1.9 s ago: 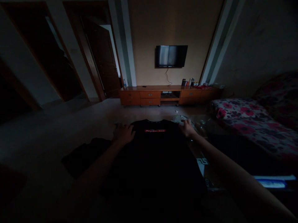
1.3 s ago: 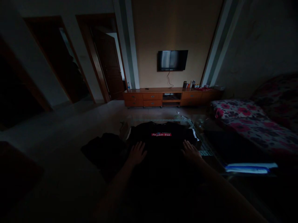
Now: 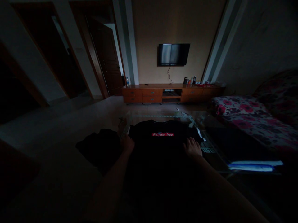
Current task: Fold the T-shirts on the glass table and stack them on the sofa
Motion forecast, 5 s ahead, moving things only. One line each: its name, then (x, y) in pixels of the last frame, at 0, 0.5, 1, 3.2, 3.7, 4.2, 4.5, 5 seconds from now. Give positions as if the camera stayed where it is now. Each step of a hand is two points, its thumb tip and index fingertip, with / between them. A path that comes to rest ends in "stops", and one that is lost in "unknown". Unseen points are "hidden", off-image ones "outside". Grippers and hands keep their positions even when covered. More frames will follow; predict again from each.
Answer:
left hand: (131, 139)/(128, 135) (131, 135)/(131, 127) (136, 138)/(140, 126) (145, 146)/(144, 138) (145, 146)/(144, 138) (145, 146)/(146, 138) (148, 146)/(149, 138) (148, 141)/(147, 133)
right hand: (184, 144)/(188, 139) (184, 144)/(188, 139) (184, 144)/(187, 139) (196, 135)/(195, 136) (186, 147)/(181, 140) (180, 144)/(179, 144) (181, 144)/(178, 141) (174, 140)/(173, 134)

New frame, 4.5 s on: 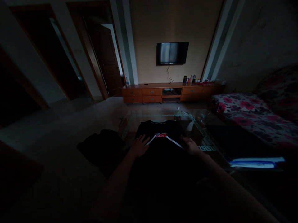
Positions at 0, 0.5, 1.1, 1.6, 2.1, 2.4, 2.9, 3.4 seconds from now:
black T-shirt with red logo and white trim: (163, 157) (163, 156) (162, 154) (161, 153) (161, 156) (160, 156) (160, 148) (159, 142)
left hand: (149, 145)/(150, 137) (148, 140)/(147, 132) (147, 134)/(141, 127) (145, 131)/(142, 126) (146, 145)/(144, 137) (148, 147)/(145, 136) (147, 137)/(145, 129) (147, 130)/(146, 123)
right hand: (182, 143)/(179, 139) (175, 139)/(173, 133) (173, 133)/(176, 127) (173, 129)/(176, 125) (177, 141)/(177, 134) (175, 141)/(177, 134) (173, 132)/(175, 126) (171, 126)/(172, 121)

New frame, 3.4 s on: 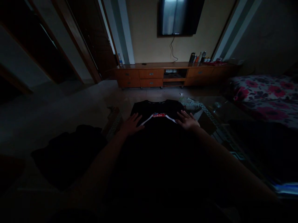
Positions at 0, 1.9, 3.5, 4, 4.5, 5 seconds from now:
black T-shirt with red logo and white trim: (160, 142) (169, 187) outside (172, 183) (164, 156) (162, 156)
left hand: (143, 126)/(141, 116) (91, 205)/(94, 193) unknown
right hand: (176, 120)/(178, 113) outside/(282, 211) unknown

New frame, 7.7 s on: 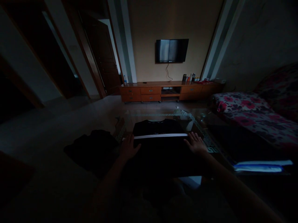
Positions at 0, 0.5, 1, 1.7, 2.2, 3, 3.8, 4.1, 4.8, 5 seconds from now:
black T-shirt with red logo and white trim: (161, 151) (162, 155) (161, 155) (160, 153) (161, 156) (160, 157) stops
left hand: (139, 144)/(133, 136) (137, 144)/(130, 136) (138, 125)/(137, 124) (137, 122)/(138, 121) (130, 152)/(134, 152) (145, 144)/(147, 136) (156, 144)/(155, 135) (152, 143)/(146, 134) (142, 139)/(139, 132) (152, 140)/(151, 132)

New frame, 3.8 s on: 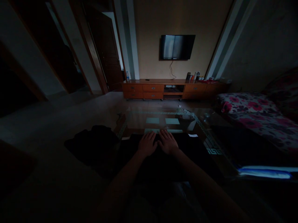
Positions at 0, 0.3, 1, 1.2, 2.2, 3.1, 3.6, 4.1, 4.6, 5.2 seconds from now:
black T-shirt with red logo and white trim: (160, 159) (160, 158) (161, 157) (161, 158) (161, 151) (162, 152) (162, 152) (159, 156) (172, 160) (174, 157)
left hand: (157, 142)/(157, 134) (153, 141)/(147, 132) (143, 137)/(140, 130) (153, 138)/(152, 130) (140, 136)/(138, 134) (142, 143)/(141, 138) unknown
right hand: (158, 141)/(159, 133) (164, 140)/(169, 132) (175, 140)/(184, 132) (164, 138)/(169, 130) (180, 138)/(184, 132) (177, 144)/(178, 136) (181, 148)/(178, 141) (165, 142)/(163, 139) (169, 136)/(165, 137) (169, 143)/(170, 139)

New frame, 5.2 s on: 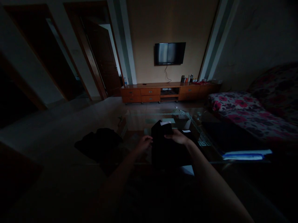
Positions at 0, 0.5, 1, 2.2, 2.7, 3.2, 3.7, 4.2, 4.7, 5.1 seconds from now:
black T-shirt with red logo and white trim: (169, 147) (180, 147) (181, 148) (160, 154) (161, 159) (161, 160) (162, 160) (163, 159) (160, 152) (157, 140)
left hand: (152, 139)/(153, 139) (151, 140)/(152, 141) (152, 142)/(154, 143) (154, 139)/(153, 135) (155, 140)/(156, 136) (152, 135)/(154, 136) (160, 151)/(159, 141) (158, 148)/(157, 140) (145, 145)/(145, 139) (139, 129)/(135, 126)
right hand: (165, 137)/(165, 134) (186, 135)/(187, 132) (184, 135)/(185, 133) (165, 140)/(162, 131) (160, 145)/(158, 138) (158, 146)/(157, 141) (164, 154)/(159, 137) (166, 151)/(164, 144) (178, 139)/(176, 135) (173, 124)/(176, 120)

